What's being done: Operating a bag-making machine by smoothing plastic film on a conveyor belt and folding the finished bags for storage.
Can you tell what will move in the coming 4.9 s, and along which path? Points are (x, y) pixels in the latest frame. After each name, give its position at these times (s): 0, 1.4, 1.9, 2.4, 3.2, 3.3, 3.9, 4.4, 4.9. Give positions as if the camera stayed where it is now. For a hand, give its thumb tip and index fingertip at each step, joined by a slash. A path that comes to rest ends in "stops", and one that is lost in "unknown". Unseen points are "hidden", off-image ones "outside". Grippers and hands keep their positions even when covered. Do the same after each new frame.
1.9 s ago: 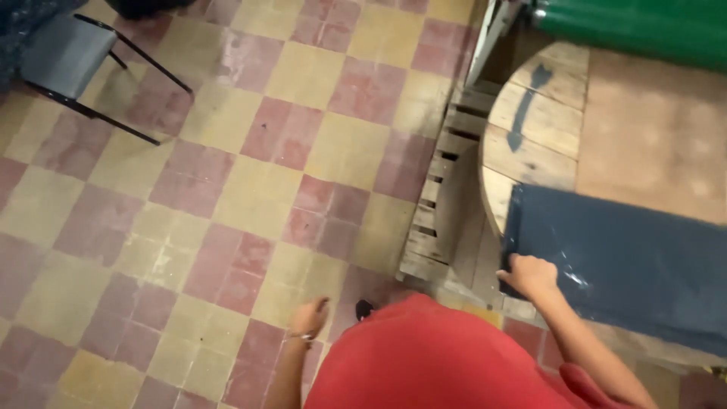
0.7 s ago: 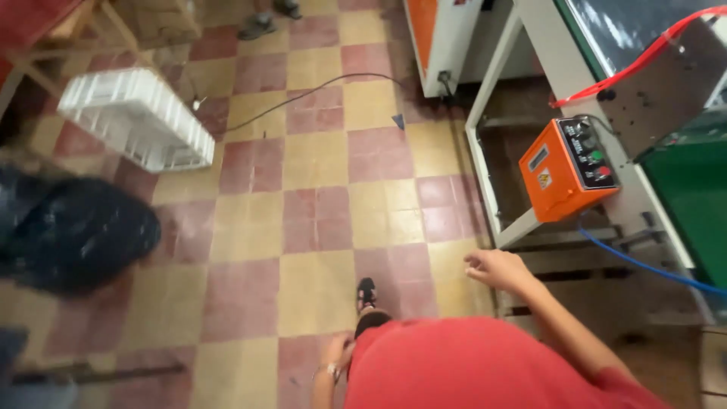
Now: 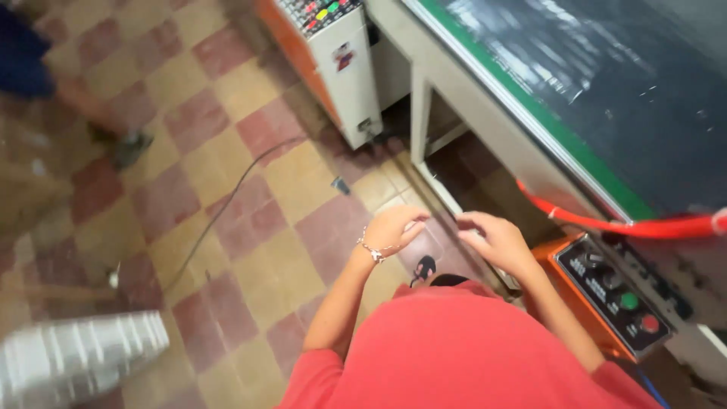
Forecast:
left hand: (423, 224)/(428, 216) outside outside outside (525, 16)/outside (536, 58)/(563, 45) outside outside outside
right hand: (459, 236)/(457, 219) (692, 33)/outside (681, 4)/outside outside (620, 111)/(650, 99) (570, 147)/(585, 138) outside outside outside

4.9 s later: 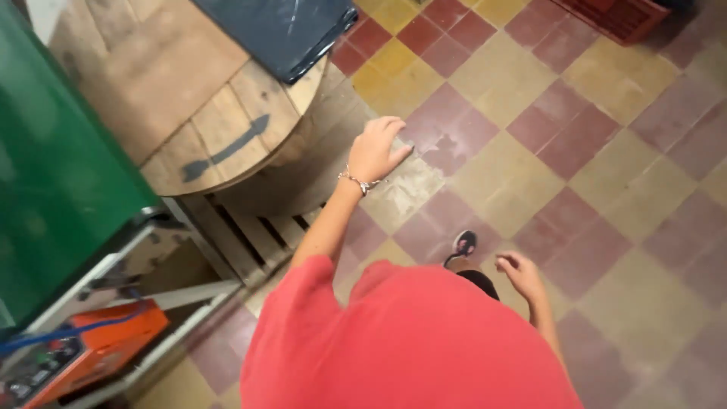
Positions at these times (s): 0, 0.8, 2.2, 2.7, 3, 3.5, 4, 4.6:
folded stack of black plastic bags: (278, 28) (278, 28) (270, 22) (257, 20) (253, 23) (261, 9) (261, 37) (258, 37)
left hand: (409, 155)/(404, 130) (318, 0)/(298, 10) (356, 33)/(336, 34) (312, 32)/(315, 47) (285, 39)/(299, 55) (253, 11)/(268, 15) (311, 101)/(330, 114) (330, 80)/(333, 97)
right hand: (497, 263)/(495, 259) outside/(416, 0) outside outside outside outside outside outside

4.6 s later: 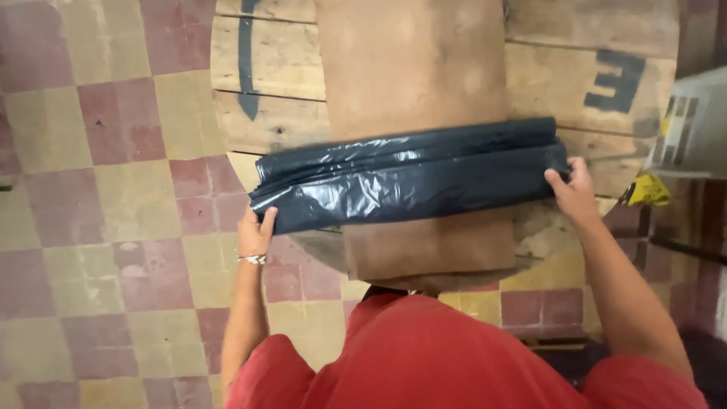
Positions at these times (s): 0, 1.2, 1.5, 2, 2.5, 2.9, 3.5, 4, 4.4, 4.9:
folded stack of black plastic bags: (409, 176) (442, 209) (607, 322) outside outside outside outside outside outside outside
left hand: (272, 209)/(264, 199) (321, 206)/(304, 182) (459, 271)/(457, 240) outside outside outside outside outside outside outside
right hand: (548, 169)/(558, 170) (509, 214)/(522, 184) (641, 335)/(666, 321) outside outside outside outside outside outside outside

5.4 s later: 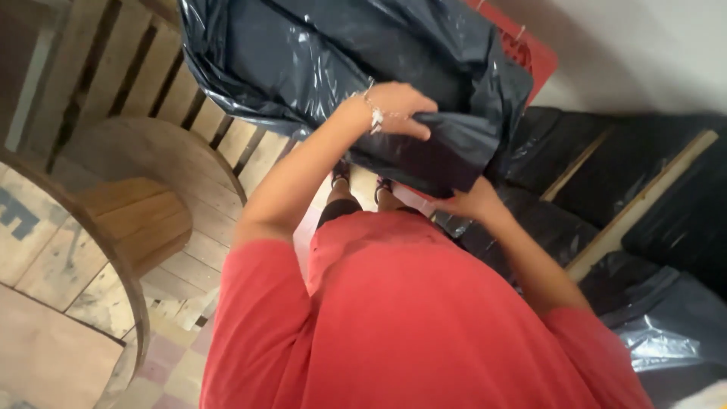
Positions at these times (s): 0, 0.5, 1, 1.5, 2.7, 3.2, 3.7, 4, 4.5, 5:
folded stack of black plastic bags: (335, 85) (351, 87) (371, 92) (363, 100) (331, 84) stops
large black plastic liner bag: (375, 62) (386, 92) (363, 77) (367, 52) (339, 39) (295, 9) (318, 41) (353, 66) (380, 77) (371, 74)
left hand: (427, 139)/(430, 120) (442, 146)/(440, 123) (458, 139)/(465, 125) (332, 68)/(282, 24) (215, 72)/(213, 67) (185, 44)/(188, 55) (265, 84)/(264, 80) (432, 219)/(423, 180) (443, 185)/(435, 177) (444, 194)/(432, 184)
right hand: (433, 202)/(442, 169) (455, 187)/(487, 194) (469, 140)/(476, 146) (400, 180)/(382, 140) outside outside outside (476, 162)/(462, 113) (525, 121)/(530, 106) (530, 97)/(529, 97)

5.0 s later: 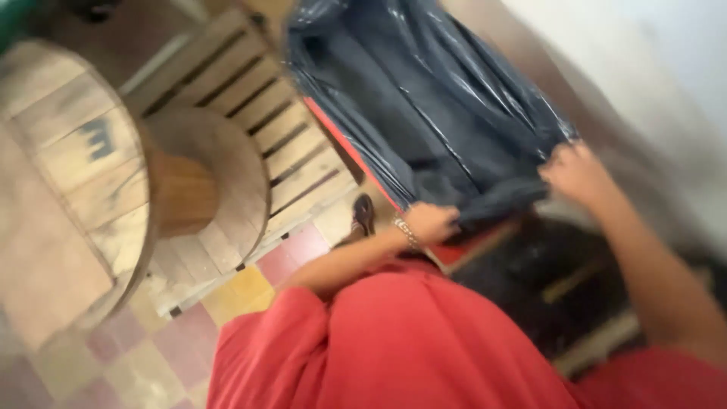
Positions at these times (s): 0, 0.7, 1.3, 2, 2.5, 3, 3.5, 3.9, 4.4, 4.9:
large black plastic liner bag: (429, 114) (295, 158) hidden hidden hidden hidden hidden hidden hidden hidden
left hand: (457, 231)/(448, 222) (217, 329)/(217, 314) outside outside outside outside outside outside outside outside
right hand: (551, 178)/(550, 179) (262, 233)/(247, 215) (63, 322)/(46, 306) outside outside outside outside outside outside outside

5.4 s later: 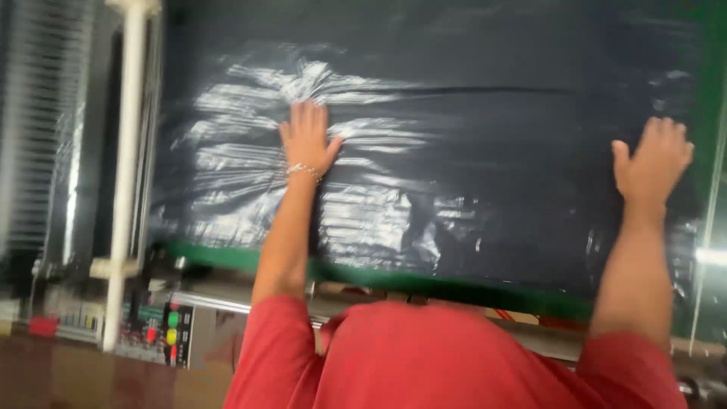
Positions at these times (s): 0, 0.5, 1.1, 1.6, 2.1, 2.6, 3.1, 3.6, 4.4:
left hand: (343, 142)/(323, 112) (264, 244)/(257, 223) (346, 163)/(329, 129) (355, 179)/(341, 138) (287, 235)/(263, 190) (287, 200)/(270, 170) (417, 275)/(423, 232) (377, 288)/(384, 256) (325, 119)/(296, 91)
right hand: (611, 145)/(644, 117) (311, 314)/(299, 259) (464, 148)/(499, 114) (580, 181)/(616, 158) outside outside outside/(637, 378) (464, 269)/(477, 229) (361, 151)/(378, 109)

